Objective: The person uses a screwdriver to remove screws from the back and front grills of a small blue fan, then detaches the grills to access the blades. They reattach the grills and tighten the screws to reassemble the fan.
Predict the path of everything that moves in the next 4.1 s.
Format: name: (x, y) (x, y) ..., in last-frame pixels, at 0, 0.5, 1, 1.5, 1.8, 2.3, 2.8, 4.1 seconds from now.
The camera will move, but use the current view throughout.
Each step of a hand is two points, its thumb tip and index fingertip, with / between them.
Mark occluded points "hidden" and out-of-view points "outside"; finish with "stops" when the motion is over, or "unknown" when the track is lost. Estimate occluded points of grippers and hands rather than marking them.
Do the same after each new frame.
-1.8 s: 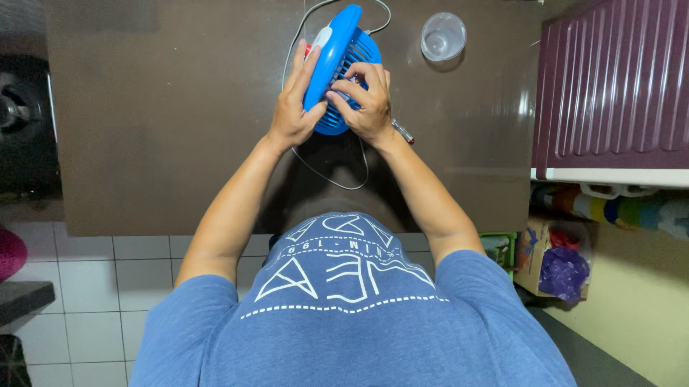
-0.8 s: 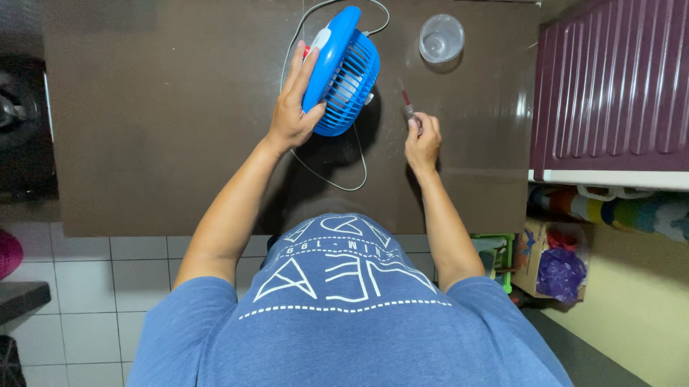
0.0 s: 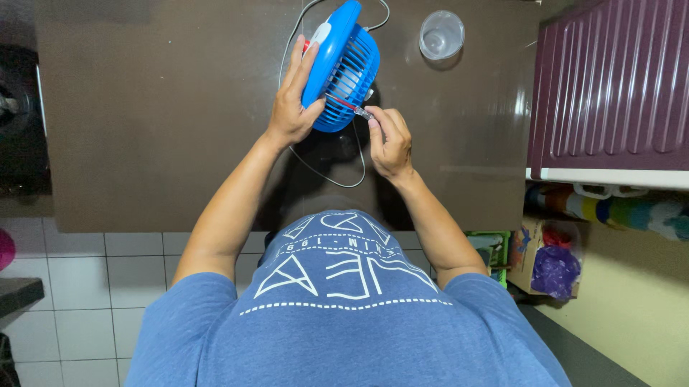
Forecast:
right hand: (372, 119)/(369, 108) (361, 124)/(366, 110) (357, 122)/(364, 112) (355, 114)/(361, 105) (360, 112)/(358, 108) (357, 114)/(358, 108) (352, 116)/(356, 108) (343, 113)/(349, 104)

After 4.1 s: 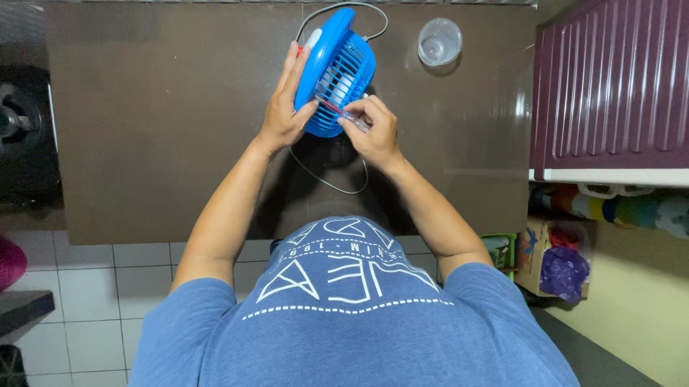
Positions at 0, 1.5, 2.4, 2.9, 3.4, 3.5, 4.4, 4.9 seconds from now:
small blue cartoon fan: (335, 74) (329, 74) (321, 76) (320, 72) (316, 76) (313, 79) (304, 85) (303, 89)
red screwdriver with clear handle: (346, 115) (401, 109) (369, 98) (370, 99) hidden hidden hidden hidden
left hand: (313, 103)/(305, 49) (305, 98)/(296, 44) (280, 91)/(280, 34) (276, 83)/(278, 28) (267, 79)/(274, 31) (265, 80)/(273, 35) (259, 82)/(261, 56) (294, 73)/(292, 49)
right hand: (342, 121)/(347, 111) (401, 118)/(399, 109) (374, 102)/(371, 96) (373, 104)/(370, 95) (381, 110)/(378, 105) (382, 110)/(379, 105) (374, 90)/(377, 86) (372, 89)/(373, 86)

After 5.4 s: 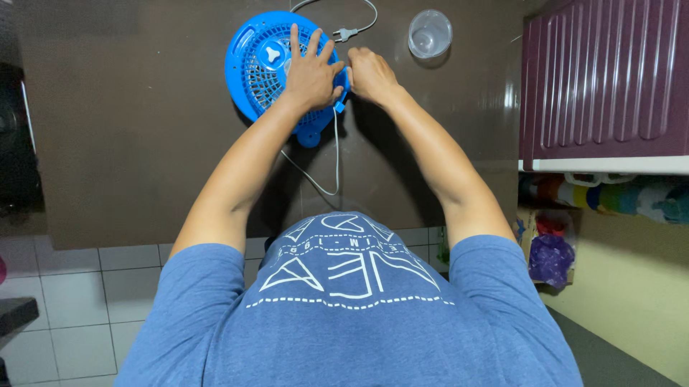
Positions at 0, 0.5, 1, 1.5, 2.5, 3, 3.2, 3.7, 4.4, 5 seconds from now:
red screwdriver with clear handle: hidden hidden hidden hidden hidden hidden hidden hidden (361, 68) (335, 134)
left hand: (341, 92)/(342, 64) (342, 90)/(342, 68) (341, 90)/(341, 69) (342, 89)/(342, 68) (343, 88)/(342, 68) (343, 88)/(343, 67) (342, 88)/(341, 69) (342, 88)/(341, 69) (343, 87)/(342, 62) (313, 91)/(313, 58)
right hand: (350, 72)/(353, 61) (360, 72)/(361, 71) (357, 78)/(356, 66) (357, 66)/(359, 65) (356, 71)/(360, 60) (362, 69)/(364, 70) (355, 71)/(363, 71) (358, 74)/(359, 68) (363, 65)/(375, 65) (330, 135)/(341, 133)

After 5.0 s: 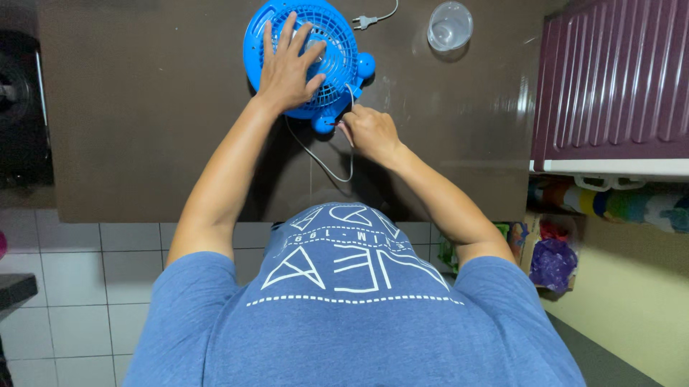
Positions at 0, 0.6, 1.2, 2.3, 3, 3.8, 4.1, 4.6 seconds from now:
red screwdriver with clear handle: (342, 126) hidden hidden hidden hidden (334, 124) (360, 91) (375, 72)
left hand: (322, 81)/(323, 47) (316, 100)/(317, 59) (316, 99)/(319, 58) (317, 100)/(319, 59) (317, 100)/(321, 59) (265, 64)/(222, 36) (249, 65)/(258, 68) (269, 82)/(257, 78)
right hand: (338, 127)/(349, 125) (336, 120)/(338, 121) (332, 126)/(332, 123) (328, 127)/(331, 127) (325, 123)/(327, 119) (347, 124)/(346, 119) (335, 106)/(364, 71) (354, 90)/(362, 54)

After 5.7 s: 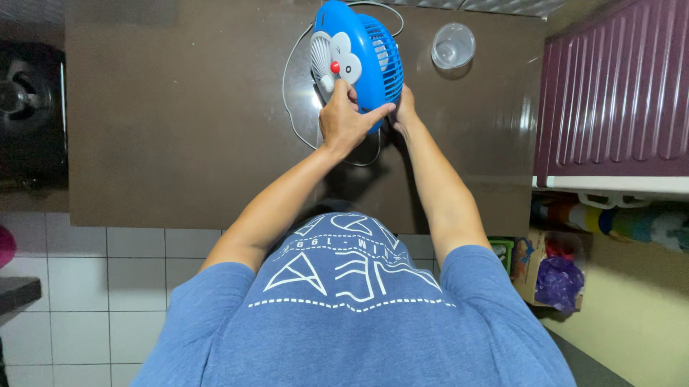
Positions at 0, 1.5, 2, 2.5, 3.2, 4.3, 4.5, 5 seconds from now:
small blue cartoon fan: (356, 65) (361, 42) (361, 39) stops
red screwdriver with clear handle: hidden (424, 50) (424, 48) (391, 99) (382, 120) (415, 115) stops
left hand: (391, 108)/(353, 98) (329, 64)/(299, 23) (328, 57)/(299, 18) (316, 79)/(285, 45) (300, 133)/(287, 110) (301, 134)/(292, 112) stops
right hand: (394, 79)/(381, 78) (397, 69)/(425, 29) (397, 65)/(424, 20) (394, 87)/(396, 63) (379, 132)/(386, 122) (406, 122)/(422, 110) (374, 148)/(379, 132) (370, 154)/(374, 139)

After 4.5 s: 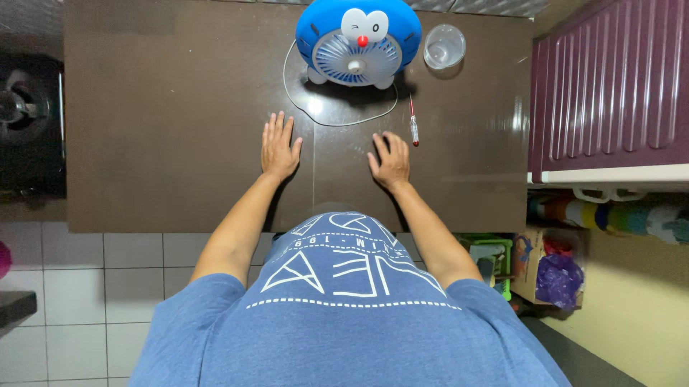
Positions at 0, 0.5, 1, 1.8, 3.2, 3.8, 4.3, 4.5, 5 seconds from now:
small blue cartoon fan: (358, 41) (358, 41) (358, 41) (358, 41) (343, 42) (353, 58) (359, 62) (358, 64) (340, 60)
red screwdriver with clear handle: (413, 121) (413, 121) (413, 121) (409, 119) (411, 55) (362, 113) (389, 102) (378, 99) (352, 82)
left hand: (300, 140)/(291, 117) (301, 138)/(291, 116) (301, 139)/(290, 116) (303, 120)/(286, 92) (311, 28)/outside (362, 44)/outside (357, 83)/(339, 26) (348, 82)/(339, 25) (317, 54)/(311, 14)
right hand: (373, 151)/(378, 135) (369, 157)/(373, 141) (373, 151)/(378, 135) (408, 128)/(411, 115) (385, 63)/(406, 35) (342, 112)/(360, 91) (379, 115)/(384, 93) (379, 107)/(386, 85) (354, 89)/(355, 75)

